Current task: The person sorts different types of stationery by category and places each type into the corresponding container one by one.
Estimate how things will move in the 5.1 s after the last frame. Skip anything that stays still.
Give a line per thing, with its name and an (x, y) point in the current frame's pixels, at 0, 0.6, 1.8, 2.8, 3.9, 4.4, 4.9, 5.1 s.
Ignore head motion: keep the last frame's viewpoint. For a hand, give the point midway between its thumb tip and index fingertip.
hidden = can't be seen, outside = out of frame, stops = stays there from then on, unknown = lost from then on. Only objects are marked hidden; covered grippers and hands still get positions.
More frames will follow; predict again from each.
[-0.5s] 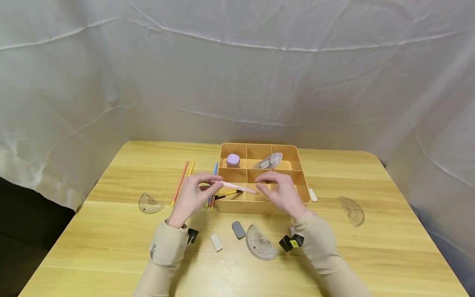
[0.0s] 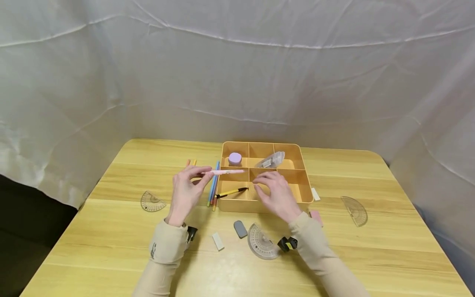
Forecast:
pink pen: (222, 172) (223, 182) (235, 189) stops
left hand: (214, 172) (223, 182) (219, 199) (219, 205) (213, 203) stops
right hand: (255, 185) (272, 185) stops

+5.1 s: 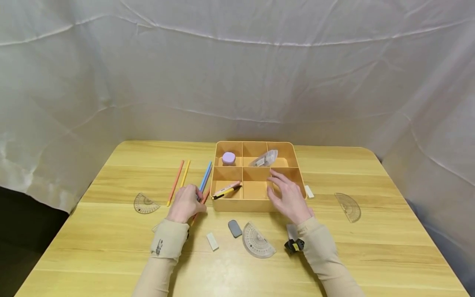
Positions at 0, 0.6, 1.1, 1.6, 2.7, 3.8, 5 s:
red pencil with yellow end: (203, 203) (202, 200) (202, 194) (196, 179) (214, 163) (237, 177) (247, 192)
left hand: (205, 205) (203, 201) (201, 197) (195, 187) (207, 172) (233, 181) (243, 196)
right hand: (268, 183) (268, 183) (269, 183) (268, 184) (291, 172) (302, 172) (303, 172)

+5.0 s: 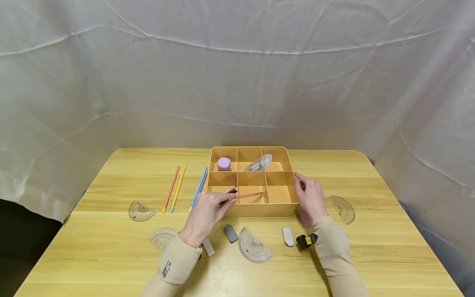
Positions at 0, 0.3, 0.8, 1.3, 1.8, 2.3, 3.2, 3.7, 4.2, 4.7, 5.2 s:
purple pencil: (200, 187) (200, 187) (200, 187) (200, 187) (200, 187) (200, 187) (199, 189) (196, 194) (192, 199) (190, 202) (191, 207)
left hand: (238, 199) (239, 204) (239, 207) (206, 193) (202, 207) (203, 210) (201, 215) (195, 218) (191, 215) stops

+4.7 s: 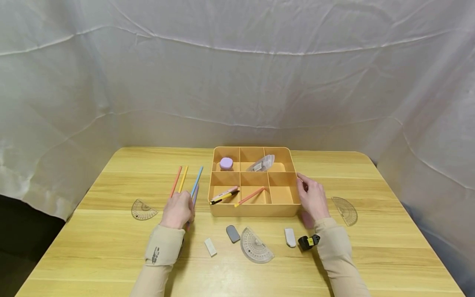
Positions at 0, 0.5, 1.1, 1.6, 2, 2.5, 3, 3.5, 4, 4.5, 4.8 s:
purple pencil: (194, 201) (195, 206) (197, 205) (197, 194) (198, 178) (204, 162) (223, 167) (234, 179) (238, 189) (244, 194) (246, 195)
left hand: (192, 216) (193, 218) (194, 217) (195, 207) (198, 197) (201, 181) (212, 179) (224, 186) (237, 193) (241, 196) (243, 198)

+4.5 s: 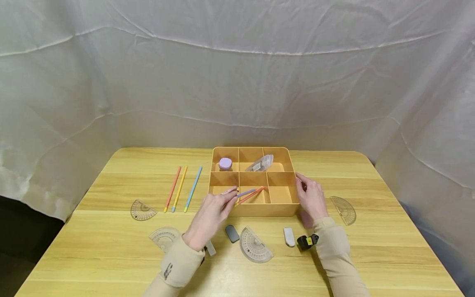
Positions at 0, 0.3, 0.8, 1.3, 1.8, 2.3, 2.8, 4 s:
left hand: (240, 196) (242, 197) (243, 199) (243, 203) (239, 197) (208, 183) (194, 192) (190, 199)

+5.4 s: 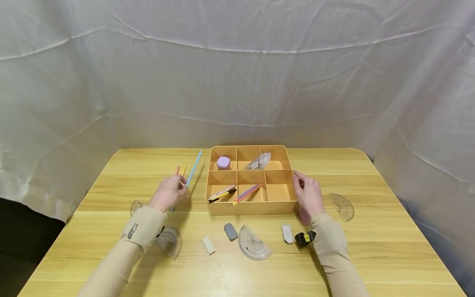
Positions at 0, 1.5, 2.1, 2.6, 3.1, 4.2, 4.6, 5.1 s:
blue pencil: (189, 180) (214, 166) (243, 180) (238, 182) (243, 191) (250, 197) stops
left hand: (188, 186) (199, 178) (231, 186) (230, 189) (237, 195) (247, 200) stops

